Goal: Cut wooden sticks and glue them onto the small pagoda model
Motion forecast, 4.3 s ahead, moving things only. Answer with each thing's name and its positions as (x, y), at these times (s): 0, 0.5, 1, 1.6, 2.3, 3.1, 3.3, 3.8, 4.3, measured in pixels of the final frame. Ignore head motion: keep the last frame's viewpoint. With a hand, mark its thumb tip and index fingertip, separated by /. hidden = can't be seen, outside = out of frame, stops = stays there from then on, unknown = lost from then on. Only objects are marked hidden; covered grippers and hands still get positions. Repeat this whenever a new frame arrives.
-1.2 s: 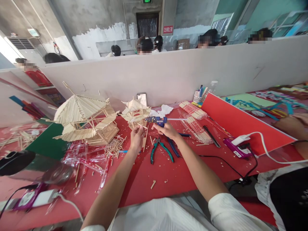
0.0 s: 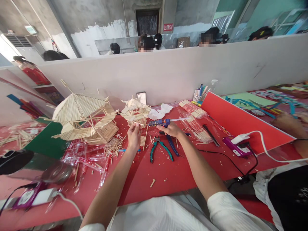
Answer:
blue hot glue gun: (161, 123) (161, 123) (163, 122) (163, 122) (164, 121) (164, 121) (164, 122) (165, 119) (172, 115)
short wooden stick: (141, 124) (141, 125) (142, 125) (146, 128) stops
left hand: (139, 124)/(139, 126) (140, 124)/(139, 125) (140, 124)/(140, 126) (150, 131)/(148, 131) (147, 130)/(148, 130) stops
right hand: (156, 127)/(163, 132) (157, 127)/(161, 131) (159, 127)/(163, 131) (160, 125)/(165, 130) (161, 126)/(167, 130) (161, 125)/(166, 129) (161, 126)/(165, 130) (162, 121)/(164, 127) (169, 124)/(170, 124)

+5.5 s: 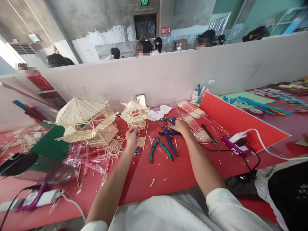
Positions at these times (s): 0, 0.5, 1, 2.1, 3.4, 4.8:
right hand: (169, 127)/(173, 126) (170, 127)/(174, 126) (148, 123)/(143, 122) (147, 124)/(141, 124) stops

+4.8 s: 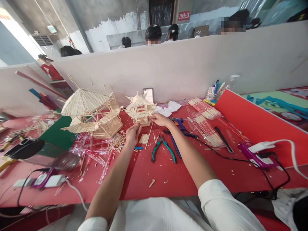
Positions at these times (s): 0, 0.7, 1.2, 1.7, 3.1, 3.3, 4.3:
left hand: (139, 125)/(138, 124) (137, 121)/(137, 118) (141, 122)/(141, 118) stops
right hand: (152, 120)/(144, 121) (148, 123)/(144, 119) (147, 123)/(144, 119) (144, 123)/(144, 119) (148, 123)/(145, 118) unknown

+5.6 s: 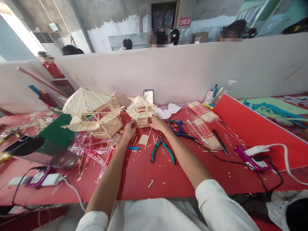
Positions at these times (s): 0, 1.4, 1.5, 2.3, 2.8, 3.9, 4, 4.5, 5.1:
left hand: (137, 126)/(139, 122) (139, 125)/(139, 123) (138, 125)/(139, 124) (138, 125)/(139, 125) (136, 126)/(136, 122) (148, 125)/(146, 127) (148, 125)/(146, 127) (151, 141)/(150, 144) (140, 139)/(139, 144)
right hand: (147, 124)/(145, 120) (147, 123)/(149, 123) (147, 123)/(149, 124) (153, 125)/(153, 125) (159, 131)/(159, 131) (155, 131)/(159, 130) (155, 131)/(160, 130) (156, 133)/(155, 132) (150, 133)/(147, 131)

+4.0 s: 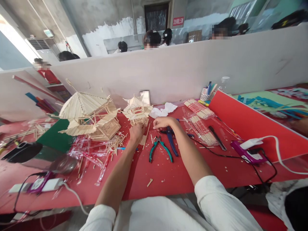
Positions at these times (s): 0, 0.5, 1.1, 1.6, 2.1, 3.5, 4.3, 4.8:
short wooden stick: hidden hidden (136, 134) (127, 127) (141, 133) (133, 128) (123, 132) (128, 132)
left hand: (145, 125)/(144, 128) (148, 142)/(147, 144) (136, 140)/(136, 145) (127, 128)/(129, 134) (144, 132)/(144, 137) (136, 129)/(137, 130) (128, 129)/(127, 132) (138, 135)/(138, 135)
right hand: (152, 131)/(157, 130) (153, 133)/(152, 132) (147, 134)/(144, 131) (149, 141)/(146, 141) (145, 142)/(145, 143) (133, 129)/(131, 128) (141, 132)/(140, 136) (130, 129)/(128, 135)

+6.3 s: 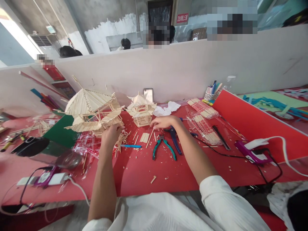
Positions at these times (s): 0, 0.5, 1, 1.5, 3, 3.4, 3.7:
left hand: (122, 127)/(121, 130) (120, 129)/(120, 130) (119, 130)/(120, 128) (116, 135)/(121, 131) (128, 139)/(131, 139) (126, 139)/(129, 138) (132, 143)/(139, 134)

